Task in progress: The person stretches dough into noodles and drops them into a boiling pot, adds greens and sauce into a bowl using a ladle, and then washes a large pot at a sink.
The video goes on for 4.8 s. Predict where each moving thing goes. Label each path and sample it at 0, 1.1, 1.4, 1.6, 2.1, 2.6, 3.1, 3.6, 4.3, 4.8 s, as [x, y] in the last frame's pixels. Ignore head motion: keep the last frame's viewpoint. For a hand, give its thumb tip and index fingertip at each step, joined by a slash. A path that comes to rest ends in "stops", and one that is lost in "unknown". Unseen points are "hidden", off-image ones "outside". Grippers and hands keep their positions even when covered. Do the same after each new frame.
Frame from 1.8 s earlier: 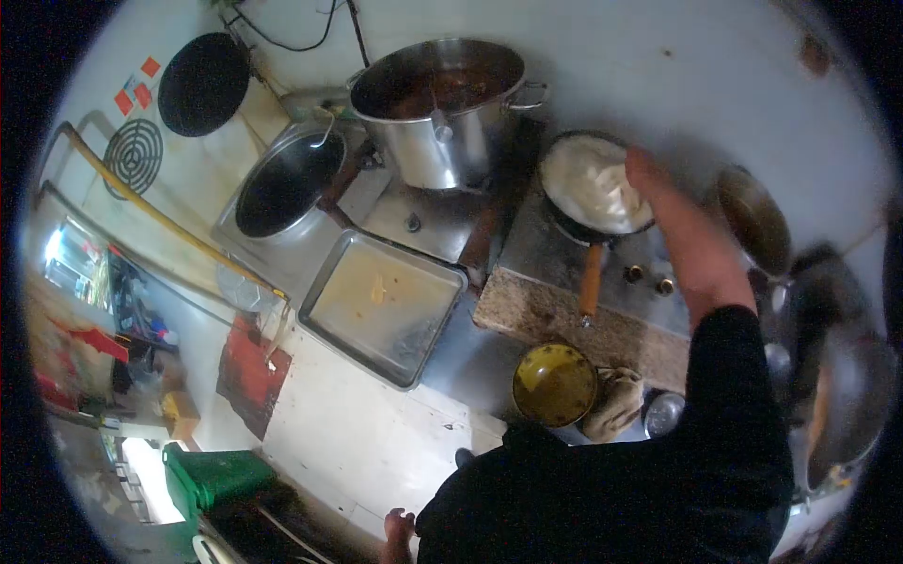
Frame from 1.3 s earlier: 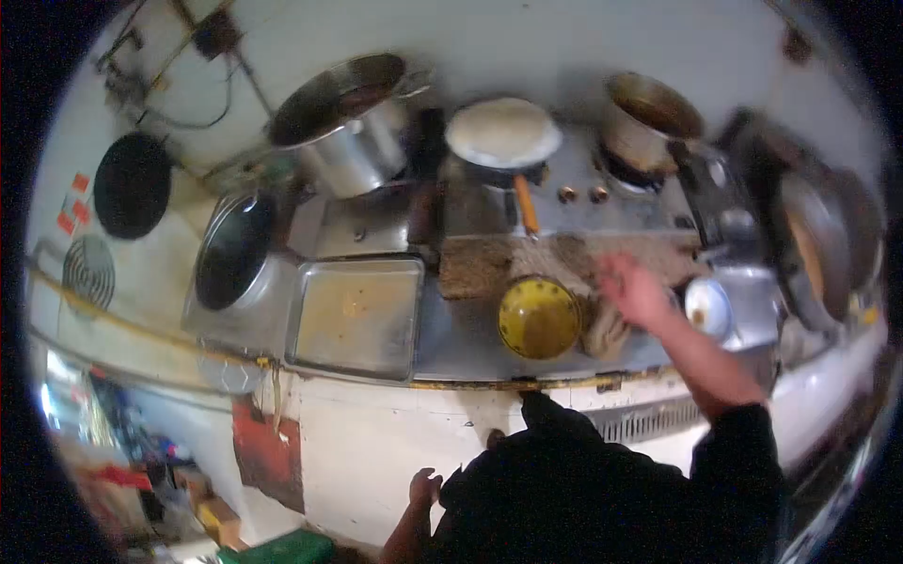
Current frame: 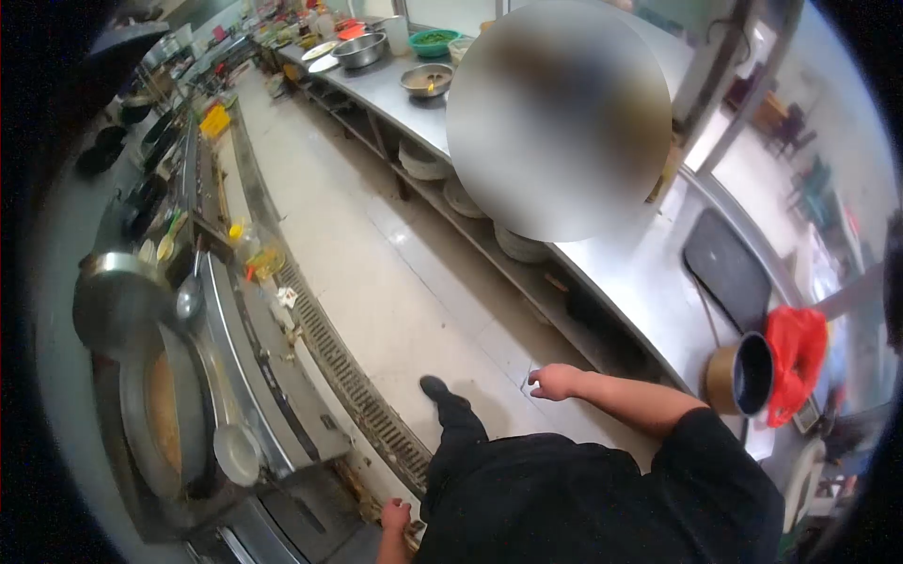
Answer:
black and yellow bowl: hidden [517, 22] [541, 25] [533, 18] outside [395, 5] stops
handful of chopped greens: hidden hidden hidden hidden hidden hidden hidden [441, 36] [412, 43] [409, 66]
left hand: [409, 505]/[399, 501] [299, 197]/[296, 203] [324, 150]/[323, 152] [343, 99]/[343, 99] [384, 46]/[390, 52] [375, 66]/[382, 72] [377, 63]/[382, 69] [377, 67]/[383, 71] [389, 66]/[396, 71] [392, 65]/[398, 68]
right hand: [535, 395]/[533, 384] [527, 51]/[537, 57] [546, 26]/[556, 31] outside/[533, 7] [383, 58]/[385, 58] [424, 46]/[437, 37] [435, 39]/[438, 37] [437, 37]/[443, 35] [410, 43]/[418, 41] [434, 41]/[437, 38]

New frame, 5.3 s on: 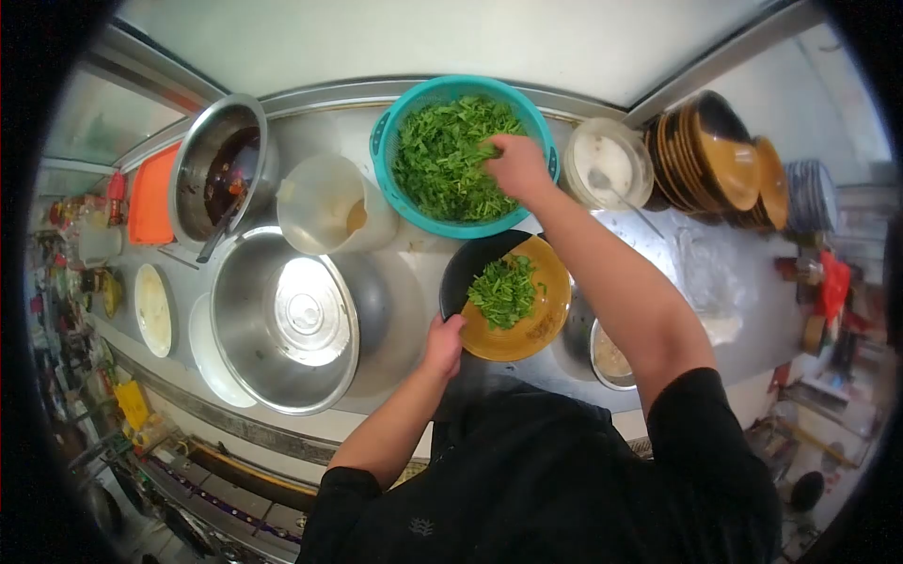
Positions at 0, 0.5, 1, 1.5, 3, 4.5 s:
black and yellow bowl: [505, 295] [505, 295] [503, 296] [523, 290] [557, 261] [526, 363]
metal ladle with yellow handle: [681, 359] [681, 359] [681, 359] [681, 359] [681, 359] [672, 389]
metal seasoning spoon: [624, 200] [624, 200] [624, 200] [624, 200] [642, 193] [653, 202]
handful of chopped greens: [504, 290] [501, 291] [496, 296] [522, 290] [567, 270] [549, 380]
left hand: [463, 319]/[463, 304] [463, 319]/[464, 306] [464, 318]/[466, 305] [485, 315]/[489, 307] [520, 284]/[521, 274] [504, 400]/[505, 386]
right hand: [487, 170]/[484, 155] [488, 170]/[480, 153] [525, 289]/[510, 269] [543, 317]/[534, 303] [683, 211]/[671, 201] [681, 420]/[684, 415]

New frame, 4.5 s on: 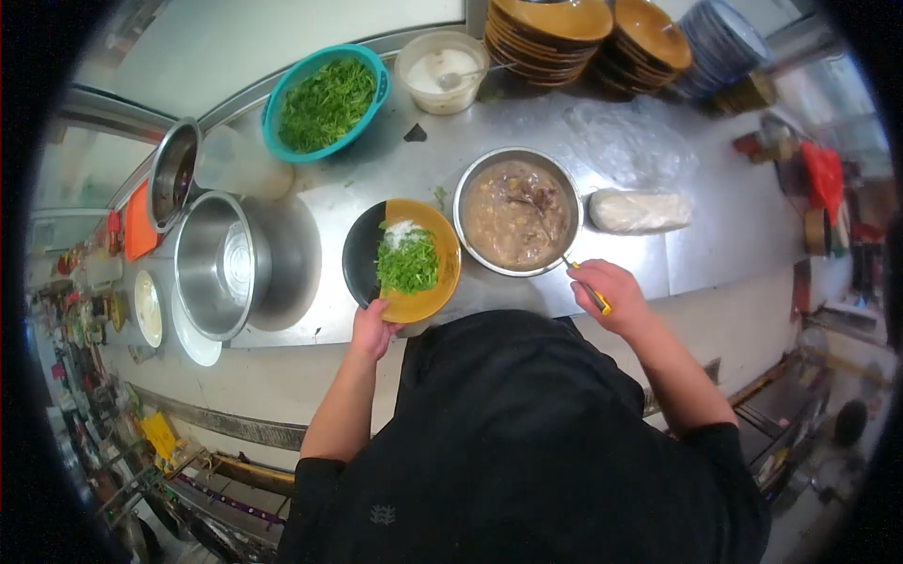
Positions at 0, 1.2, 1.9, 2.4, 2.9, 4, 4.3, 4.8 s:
metal ladle with yellow handle: [560, 251] [560, 262] [567, 259] [573, 259] [586, 259] [424, 267] [442, 242] [534, 227]
left hand: [385, 300]/[391, 289] [384, 301]/[388, 290] [386, 299]/[389, 295] [501, 264]/[506, 256] [501, 189]/[497, 178] [353, 294]/[359, 302] stops
right hand: [580, 286]/[577, 275] [596, 276]/[588, 271] [609, 267]/[599, 263] [610, 264]/[599, 260] [617, 266]/[608, 262] [478, 302]/[458, 290] [503, 307]/[482, 294] [555, 274]/[549, 258]

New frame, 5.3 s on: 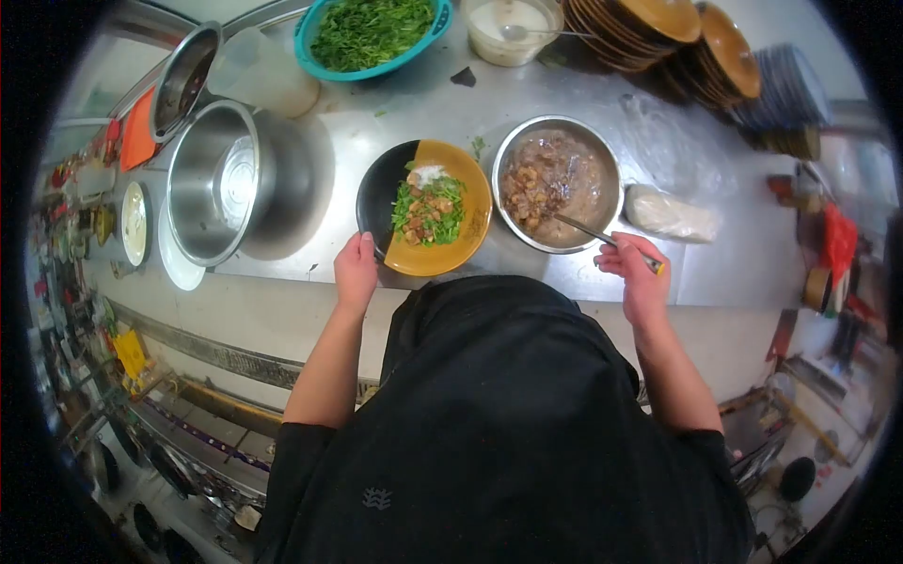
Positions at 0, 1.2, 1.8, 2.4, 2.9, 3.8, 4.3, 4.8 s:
metal ladle with yellow handle: [588, 231] [586, 231] [605, 226] [608, 220] [600, 243] [600, 243] [604, 233] [607, 227]
right hand: [624, 242]/[613, 236] [625, 264]/[616, 256] [646, 250]/[638, 242] [618, 268]/[615, 252] [625, 280]/[622, 266] [658, 253]/[643, 248] [636, 267]/[630, 258] [632, 270]/[630, 262]

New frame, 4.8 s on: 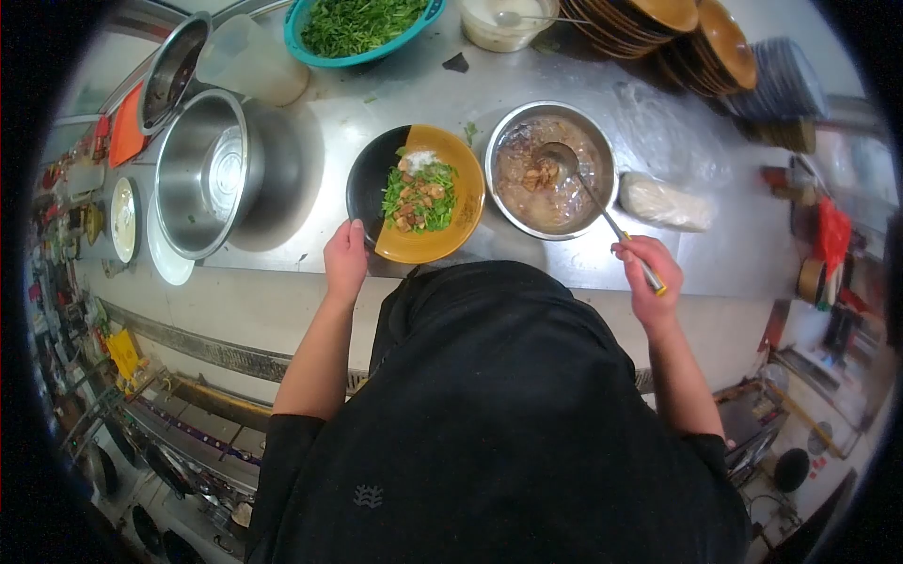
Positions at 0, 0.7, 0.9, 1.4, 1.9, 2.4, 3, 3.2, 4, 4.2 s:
metal ladle with yellow handle: [602, 211] [495, 222] [506, 202] [581, 207] [590, 203] [584, 215] [587, 211] [530, 205] [575, 215] [585, 233]
left hand: [358, 222]/[364, 237] [358, 223]/[367, 231] [357, 223]/[366, 233] [357, 222]/[365, 235] [357, 222]/[365, 236] [357, 223]/[367, 230] [358, 223]/[367, 232] [358, 222]/[367, 231] [382, 236]/[389, 223] [384, 250]/[389, 229]
right hand: [629, 255]/[626, 247] [538, 261]/[529, 249] [542, 259]/[531, 244] [591, 252]/[588, 237] [625, 239]/[620, 229] [611, 262]/[610, 251] [616, 252]/[613, 239] [573, 250]/[570, 233] [587, 263]/[592, 241] [585, 272]/[581, 258]

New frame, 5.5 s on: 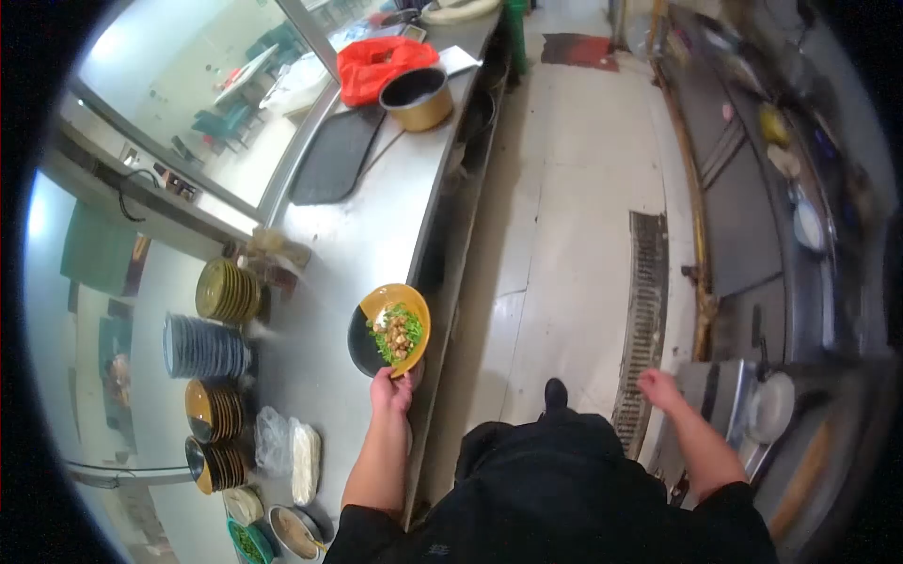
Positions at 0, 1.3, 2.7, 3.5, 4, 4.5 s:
black and yellow bowl: [389, 331] [487, 537] hidden hidden hidden hidden
gold pot with dark interior: [416, 99] [644, 454] outside outside hidden hidden
left hand: [390, 368]/[398, 361] [604, 518]/[607, 517] unknown
right hand: [640, 385]/[642, 382] [571, 554]/[576, 550] outside unknown

